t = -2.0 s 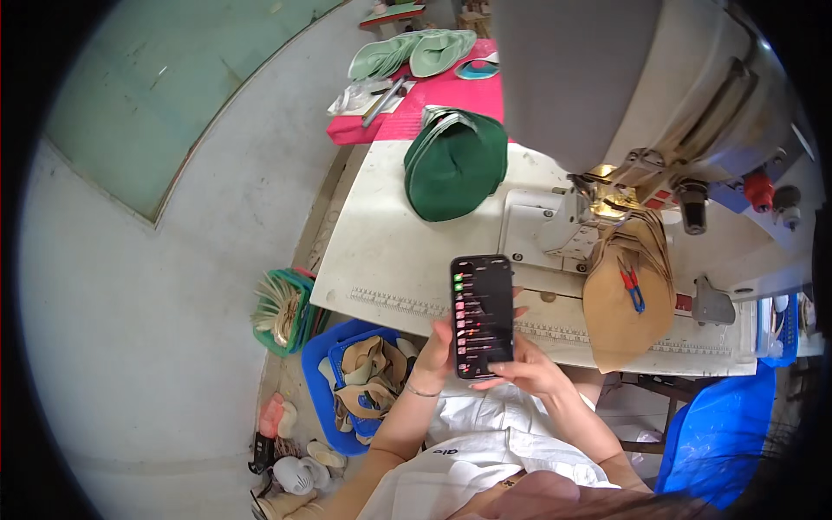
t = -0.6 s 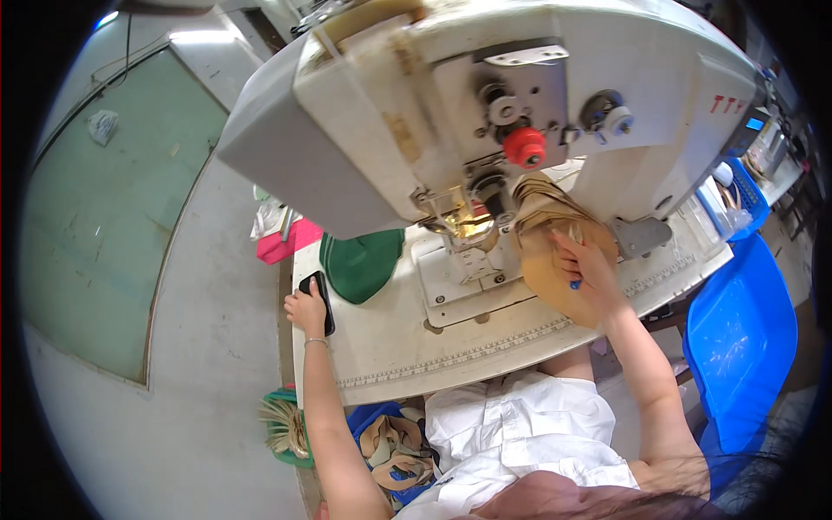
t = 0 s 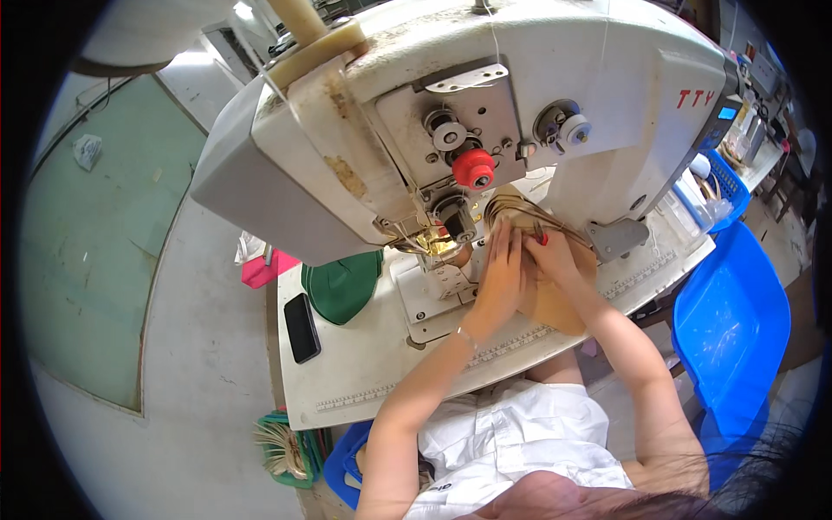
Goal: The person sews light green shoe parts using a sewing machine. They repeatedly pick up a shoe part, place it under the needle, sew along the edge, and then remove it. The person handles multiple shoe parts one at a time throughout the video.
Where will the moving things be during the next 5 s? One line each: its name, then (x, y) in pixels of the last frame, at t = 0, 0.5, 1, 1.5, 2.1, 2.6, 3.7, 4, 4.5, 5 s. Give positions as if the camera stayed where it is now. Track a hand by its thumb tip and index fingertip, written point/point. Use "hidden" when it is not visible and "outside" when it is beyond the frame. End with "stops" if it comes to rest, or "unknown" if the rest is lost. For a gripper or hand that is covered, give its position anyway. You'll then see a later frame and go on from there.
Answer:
red and blue thread snips: (541, 237) (606, 304) (548, 341) (409, 364) (389, 351) (387, 322) (443, 354) (444, 353) (453, 363) (480, 333)
tan shoe lining piece: (553, 289) (554, 289) (522, 364) (429, 409) (402, 395) (403, 386) (384, 326) (389, 328) (395, 328) (399, 292)
green shoe upper with light green back: (342, 286) (342, 286) (321, 279) (383, 359) (399, 347) (395, 354) (359, 336) (364, 336) (374, 338) (384, 305)
left hand: (519, 264)/(518, 230) (504, 299)/(507, 270) (316, 300)/(317, 292) (452, 426)/(445, 394) (462, 437)/(453, 403) (368, 412)/(385, 387) (398, 377)/(378, 340) (402, 384)/(382, 346) (391, 376)/(383, 345) (398, 319)/(395, 308)
right hand: (526, 237)/(531, 244) (590, 292)/(587, 282) (566, 333)/(521, 318) (405, 338)/(406, 354) (373, 337)/(375, 345) (389, 331)/(375, 308) (421, 369)/(416, 358) (425, 372)/(423, 365) (429, 377)/(427, 372) (449, 348)/(451, 344)

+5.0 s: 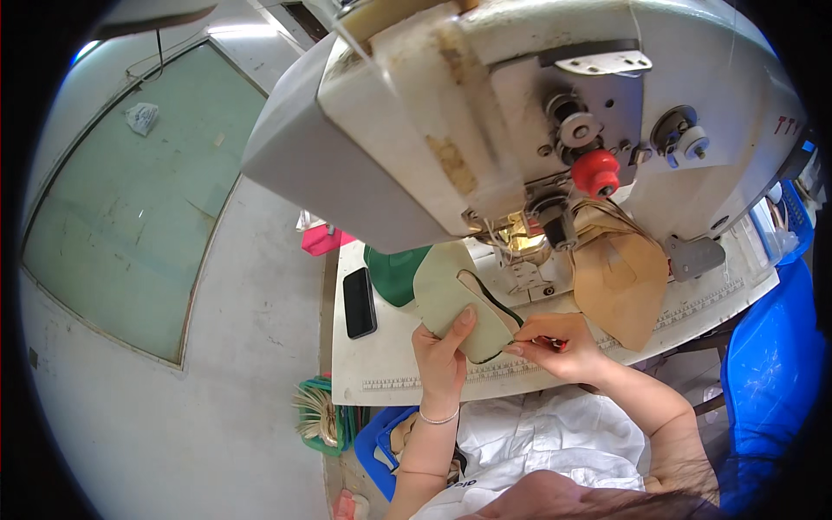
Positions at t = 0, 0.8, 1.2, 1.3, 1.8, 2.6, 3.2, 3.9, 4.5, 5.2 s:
red and blue thread snips: (553, 343) (553, 286) (548, 290) (547, 290) (550, 288) (543, 289) (544, 289) (546, 290) (548, 290) (551, 295)
green shoe upper with light green back: (455, 299) (489, 287) (484, 286) (488, 285) (492, 282) (481, 288) (476, 290) (467, 293) (482, 283) (489, 279)
left hand: (466, 313)/(464, 300) (474, 254)/(471, 241) (460, 253)/(455, 238) (459, 254)/(447, 238) (484, 257)/(481, 246) (466, 251)/(455, 231) (454, 234)/(448, 221) (450, 239)/(443, 225) (470, 280)/(484, 267) (491, 275)/(494, 267)
right hand: (515, 351)/(517, 346) (523, 286)/(517, 291) (516, 288)/(512, 295) stops

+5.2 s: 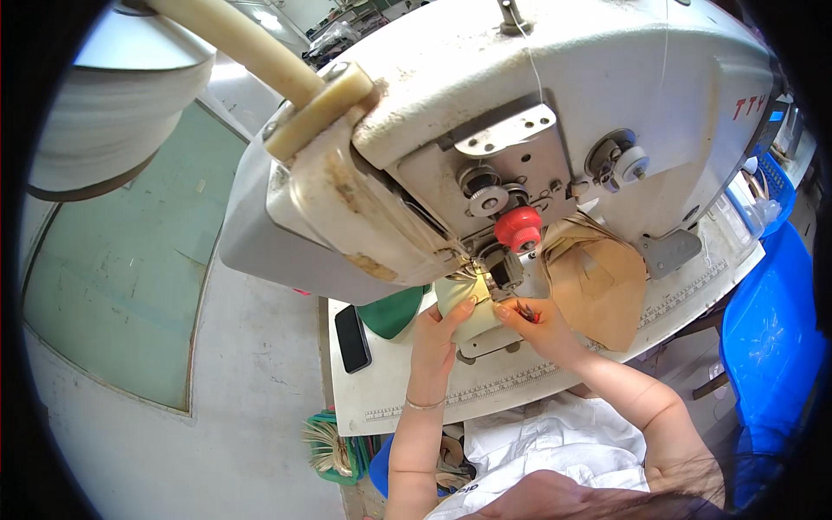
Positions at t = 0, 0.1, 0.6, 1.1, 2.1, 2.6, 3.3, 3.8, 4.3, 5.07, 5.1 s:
red and blue thread snips: (526, 313) (527, 315) (525, 353) (530, 314) (528, 309) (527, 307) (524, 323) (534, 318) (531, 304) stops
green shoe upper with light green back: (465, 305) (466, 306) (465, 336) (466, 338) (468, 338) (469, 338) (468, 333) (483, 333) (492, 331) (501, 337) (502, 337)
left hand: (467, 302)/(470, 293) (466, 301)/(469, 291) (469, 308)/(465, 298) (459, 299)/(459, 296) (468, 301)/(470, 295) (472, 306)/(468, 296) (466, 318)/(466, 308) (472, 309)/(474, 302) (475, 314)/(475, 301) (477, 319)/(479, 310) (477, 319)/(479, 309)
right hand: (501, 312)/(495, 321) (503, 315)/(498, 325) (501, 343)/(497, 366) (497, 318)/(493, 325) (494, 322)/(495, 327) (493, 321)/(494, 325) (494, 333)/(491, 337) (503, 319)/(495, 326) (503, 313)/(499, 315) (508, 315)/(513, 314) (507, 316)/(513, 314)

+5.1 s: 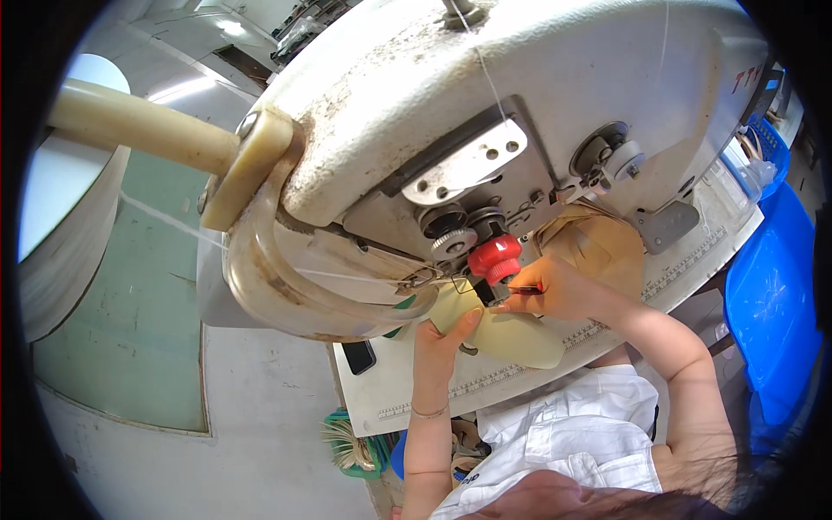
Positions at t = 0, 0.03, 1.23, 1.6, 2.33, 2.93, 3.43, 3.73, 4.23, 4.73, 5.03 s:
red and blue thread snips: (525, 290) (525, 290) (526, 270) (524, 280) (525, 280) (515, 292) (513, 292) (513, 293) (518, 297) (520, 288) (523, 283)
green shoe upper with light green back: (501, 330) (501, 330) (509, 323) (485, 328) (486, 332) (462, 324) (469, 324) (470, 323) (465, 316) (474, 315) (476, 316)
left hand: (474, 315)/(475, 304) (474, 314)/(475, 303) (468, 300)/(465, 287) (448, 294)/(447, 282) (446, 300)/(445, 282) (414, 312)/(436, 291) (454, 305)/(451, 295) (454, 304)/(455, 296) (438, 292)/(442, 283) (445, 299)/(453, 288) (467, 305)/(460, 290)
right hand: (504, 310)/(510, 306) (504, 310)/(510, 306) (502, 294)/(517, 300) (494, 294)/(500, 305) (496, 302)/(505, 308) (485, 305)/(502, 316) (484, 303)/(505, 308) (481, 304)/(502, 308) (488, 300)/(495, 318) (490, 299)/(499, 309) (493, 299)/(502, 305)

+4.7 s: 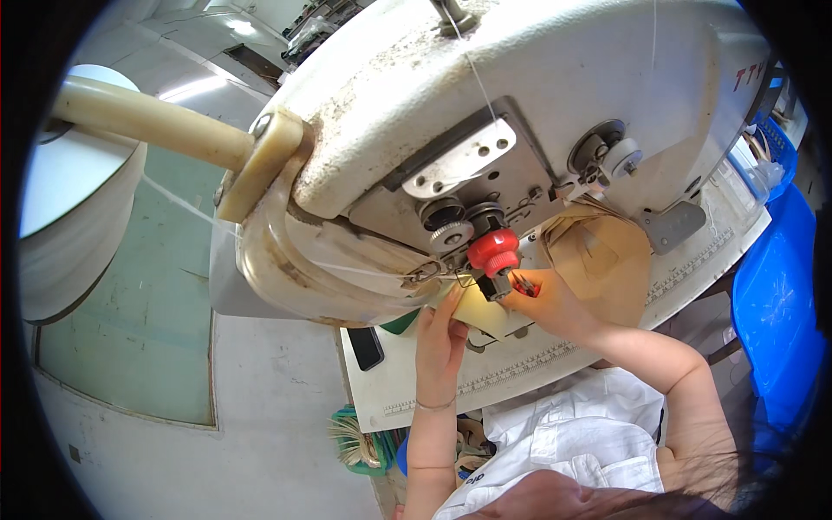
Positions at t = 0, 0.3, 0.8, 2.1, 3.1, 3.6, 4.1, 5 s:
red and blue thread snips: (525, 286) (528, 281) (529, 286) (523, 344) (522, 305) (529, 299) (598, 266) (599, 232)
green shoe upper with light green back: (480, 312) (481, 313) (473, 307) (467, 323) (466, 303) (470, 306) (448, 278) (439, 286)
tan shoe lining piece: (602, 266) (602, 266) (602, 266) (602, 266) (602, 266) (602, 266) (602, 266) (584, 290)
green shoe upper with light green back: hidden hidden hidden (391, 323) (391, 323) (391, 323) (391, 323) (393, 297)
left hand: (452, 295)/(460, 285) (473, 302)/(466, 288) (457, 293)/(453, 278) (471, 311)/(473, 303) (456, 281)/(452, 267) (447, 272)/(435, 253) (420, 236)/(416, 221) (407, 306)/(408, 296)
right hand: (495, 297)/(505, 307) (498, 296)/(508, 302) (499, 296)/(502, 302) (495, 351)/(496, 351) (492, 307)/(492, 311) (501, 301)/(496, 299) (575, 258)/(566, 256) (580, 221)/(574, 229)

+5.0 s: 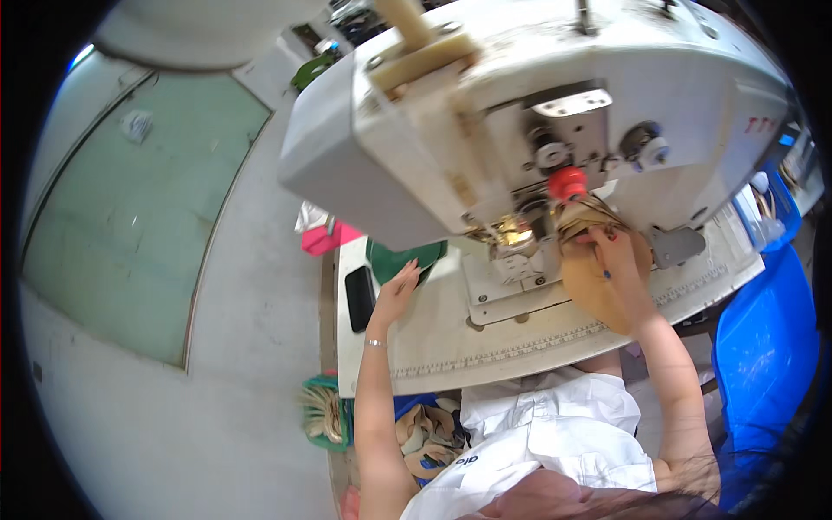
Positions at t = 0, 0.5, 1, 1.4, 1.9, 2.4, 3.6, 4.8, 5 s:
red and blue thread snips: (608, 243) (660, 298) (613, 291) (641, 307) (513, 353) (541, 304) (516, 315) (503, 320) (500, 322)
tan shoe lining piece: (598, 276) (602, 282) (599, 286) (605, 288) (458, 362) (463, 343) (450, 348) (410, 368) hidden
green shoe upper with light green back: (406, 263) (480, 323) (467, 326) (467, 326) (467, 326) (455, 329) (462, 335) (422, 308) (395, 288)
left hand: (415, 277)/(417, 267) (508, 389)/(505, 350) (589, 295)/(574, 251) (590, 239)/(589, 209) (437, 314)/(425, 295) (447, 342)/(433, 332) (441, 282)/(437, 265) (396, 313)/(405, 291) (399, 340)/(404, 298)
right hand: (593, 230)/(587, 236) (664, 272)/(653, 274) (620, 265)/(615, 271) (658, 285)/(648, 281) (496, 316)/(485, 335) (520, 305)/(521, 293) (494, 323)/(503, 302) (456, 337)/(436, 309) (457, 350)/(449, 298)

